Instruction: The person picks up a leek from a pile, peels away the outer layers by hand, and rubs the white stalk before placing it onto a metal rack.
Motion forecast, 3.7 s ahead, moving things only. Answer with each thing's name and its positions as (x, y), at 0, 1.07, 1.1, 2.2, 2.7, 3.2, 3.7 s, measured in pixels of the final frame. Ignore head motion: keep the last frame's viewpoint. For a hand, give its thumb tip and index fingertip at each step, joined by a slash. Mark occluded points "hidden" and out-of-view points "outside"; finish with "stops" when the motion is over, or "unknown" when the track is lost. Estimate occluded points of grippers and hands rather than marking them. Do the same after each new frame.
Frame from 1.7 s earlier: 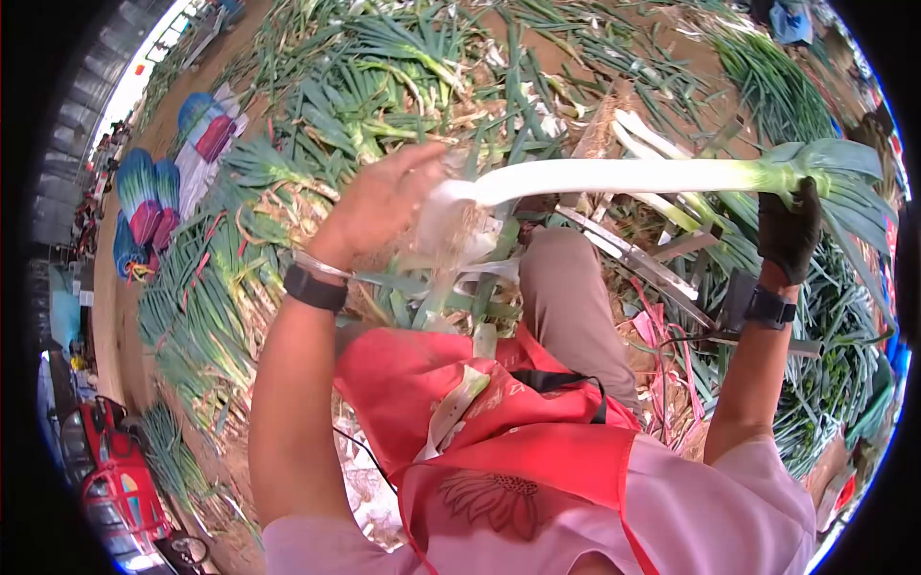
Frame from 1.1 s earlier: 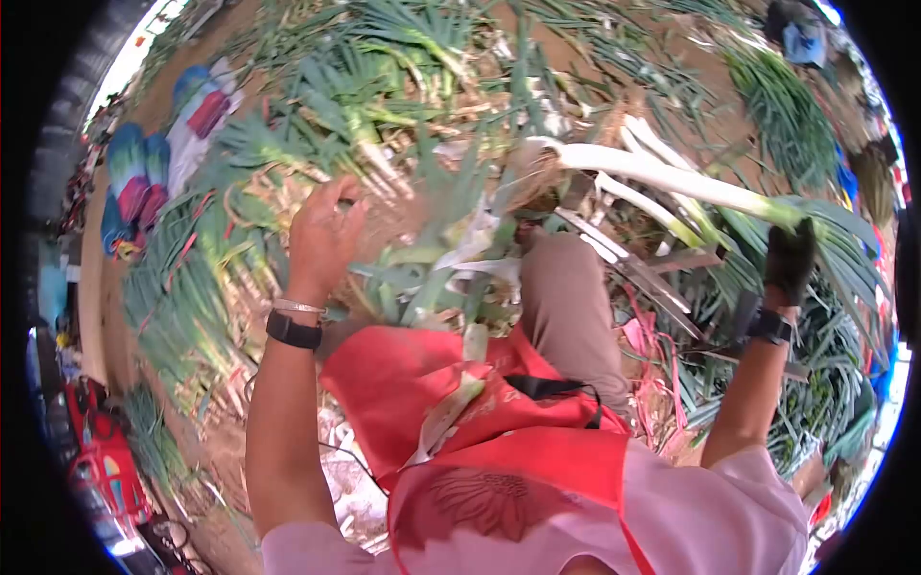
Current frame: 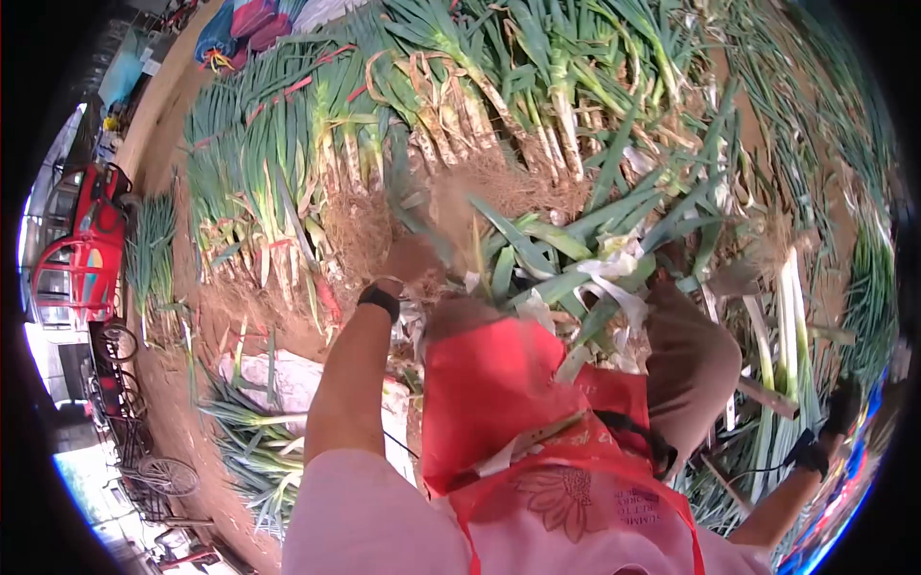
long leek with green leaves: hidden (427, 156) (425, 152) (410, 322) (539, 313) (661, 195) (653, 203)
left hand: (432, 266)/(436, 255) (449, 231)/(453, 225) (444, 228)/(446, 220) (417, 302)/(427, 220) (514, 347)/(498, 280) (526, 465)/(534, 434) (706, 453)/(708, 435)
right hand: (851, 382)/(848, 374) (439, 189)/(447, 191) (441, 191)/(449, 190) (582, 388)/(588, 360) (555, 467)/(545, 412) (635, 437)/(629, 391) (633, 435)/(640, 377)

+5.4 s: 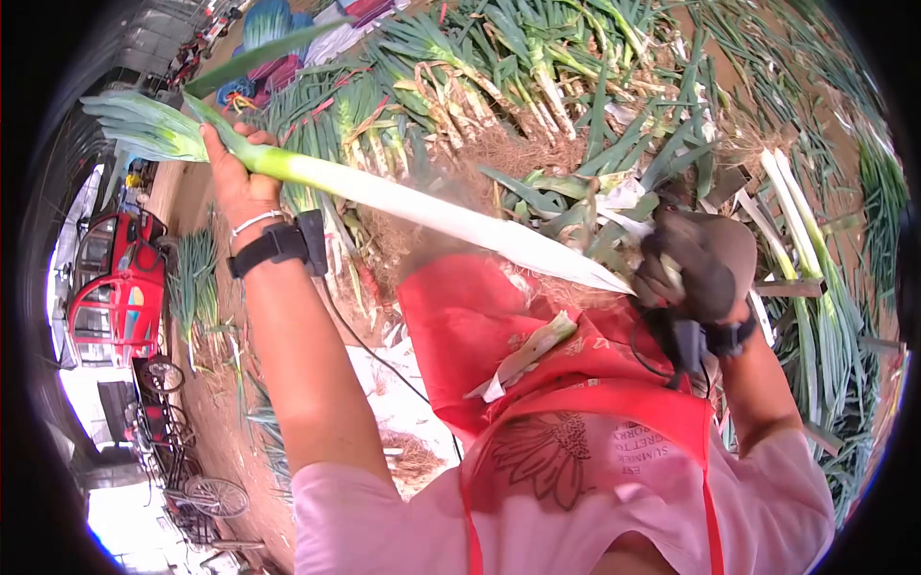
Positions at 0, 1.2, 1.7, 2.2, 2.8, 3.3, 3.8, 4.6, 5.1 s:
long leek with green leaves: (345, 183) (310, 130) (287, 133) (441, 157) (569, 186) (577, 192) (589, 199) (691, 193) (877, 201)
left hand: (202, 129)/(227, 123) (169, 120)/(179, 104) (179, 124)/(174, 98) (383, 117)/(384, 64) (571, 315)/(560, 307) (462, 244)/(460, 231) (564, 302)/(561, 296) (545, 274)/(538, 284) (445, 198)/(447, 209)
right hand: (673, 240)/(670, 269) (591, 258)/(587, 246) (427, 160)/(426, 140) (331, 83)/(358, 97) (537, 56)/(541, 78) (580, 41)/(566, 59) (605, 47)/(588, 58) (758, 42)/(718, 53) unknown

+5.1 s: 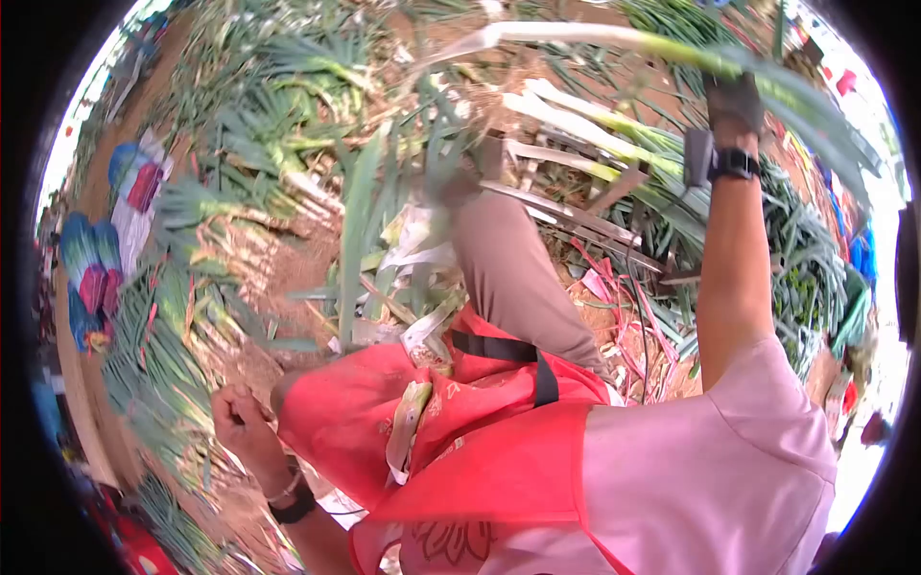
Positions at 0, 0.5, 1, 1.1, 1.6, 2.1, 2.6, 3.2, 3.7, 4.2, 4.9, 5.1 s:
long leek with green leaves: (648, 43) (590, 93) (559, 92) (553, 90) (567, 100) (623, 124) stops
thick leek with broad leaves: hidden hidden hidden hidden hidden hidden (219, 275) (219, 275) (205, 281) (219, 247) (215, 197) (210, 201)
left hand: (238, 387)/(246, 393) (236, 313)/(238, 313) (454, 75)/(451, 63) (484, 67)/(476, 50) (462, 68)/(459, 69) (345, 106)/(347, 112) (261, 275)/(258, 287) (268, 277)/(264, 286) (208, 317)/(212, 315) (254, 258)/(250, 263) (273, 335)/(265, 326) (273, 323)/(264, 314)
right hand: (743, 66)/(729, 51) (610, 68)/(612, 66) (521, 69)/(524, 59) (519, 73)/(525, 64) (521, 78)/(526, 67) (540, 52)/(540, 40) (298, 164)/(294, 158) (274, 222)/(273, 217) (290, 212)/(293, 210) (242, 262)/(248, 253) (224, 168)/(234, 165) (222, 187)/(229, 175)

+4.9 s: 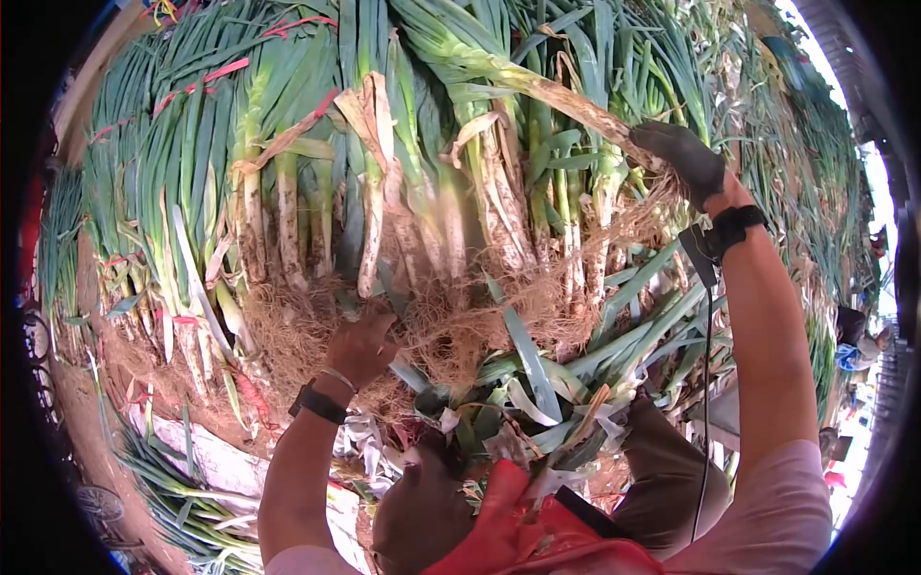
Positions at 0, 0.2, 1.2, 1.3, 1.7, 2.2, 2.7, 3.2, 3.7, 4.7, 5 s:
thick leek with broad leaves: (525, 82) (524, 83) (537, 101) (543, 105) (541, 222) (592, 424) (641, 574) outside hidden hidden hidden
outer leek leaf with white sheath: hidden hidden hidden hidden hidden hidden (596, 460) (605, 450) (569, 559) (624, 446) (624, 446)
left hand: (394, 347)/(392, 320) (418, 346)/(412, 315) (487, 310)/(476, 289) (537, 331)/(531, 315) (505, 272)/(484, 258) (645, 490)/(653, 420) unknown
right hand: (644, 129)/(632, 130) (622, 150)/(627, 140) (647, 177)/(629, 175) (651, 171)/(631, 171) (654, 368)/(620, 363) outside/(604, 541) outside outside unknown

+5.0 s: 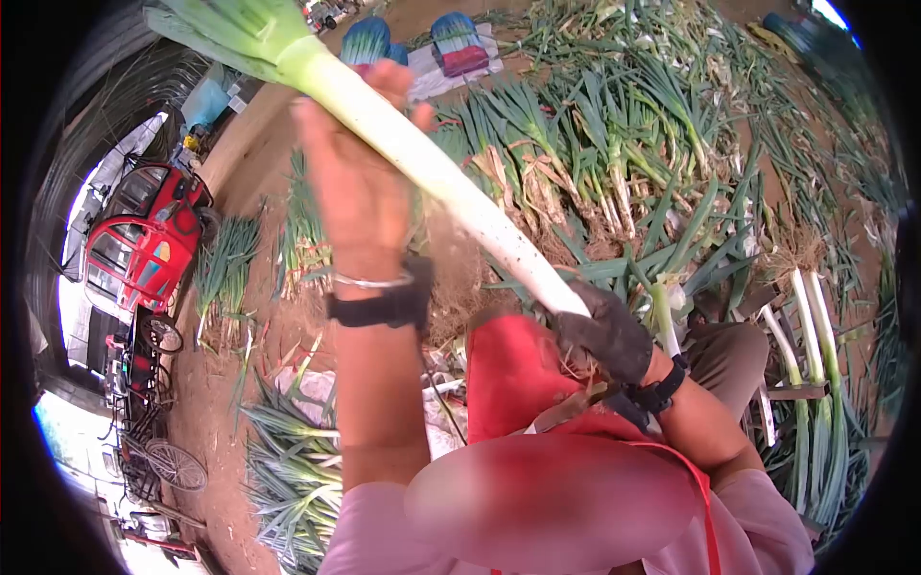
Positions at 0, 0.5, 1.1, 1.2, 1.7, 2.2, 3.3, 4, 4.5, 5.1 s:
thick leek with broad leaves: (389, 132) (453, 69) (485, 146) (503, 122) (576, 127) (661, 108) (353, 177) (383, 221) (400, 211) (407, 207)
left hand: (300, 110)/(353, 74) (320, 96)/(362, 60) (378, 51)/(456, 15) (442, 81)/(505, 73) (558, 75)/(595, 86) (598, 207)/(594, 198) (245, 99)/(284, 94) (310, 158)/(271, 143) (359, 140)/(334, 124) (395, 139)/(358, 122)
right hand: (558, 326)/(547, 305) (628, 339)/(588, 341) (582, 355)/(573, 318) (586, 346)/(585, 310) (630, 365)/(628, 327) (645, 345)/(666, 309) (569, 332)/(572, 284) (501, 331)/(507, 318) (501, 341)/(514, 320) (500, 330)/(510, 323)

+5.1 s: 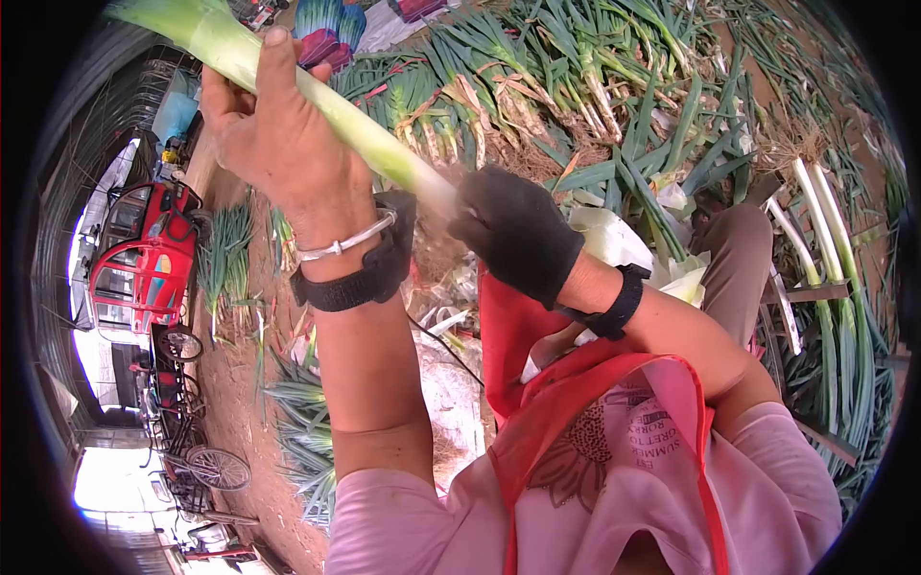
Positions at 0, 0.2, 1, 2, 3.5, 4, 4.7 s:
thick leek with broad leaves: (317, 98) (313, 109) (323, 113) (305, 188) (319, 260) (331, 279) (332, 293)
left hand: (282, 33)/(254, 36) (268, 47)/(237, 51) (277, 43)/(232, 48) (216, 146)/(193, 150) (186, 286)/(193, 230) (191, 302)/(213, 289) (196, 295)/(218, 315)
right hand: (461, 221)/(470, 211) (484, 265)/(488, 251) (447, 216)/(453, 189) (497, 245)/(502, 237) (538, 229)/(532, 211) (518, 261)/(511, 248) (510, 234)/(507, 221)

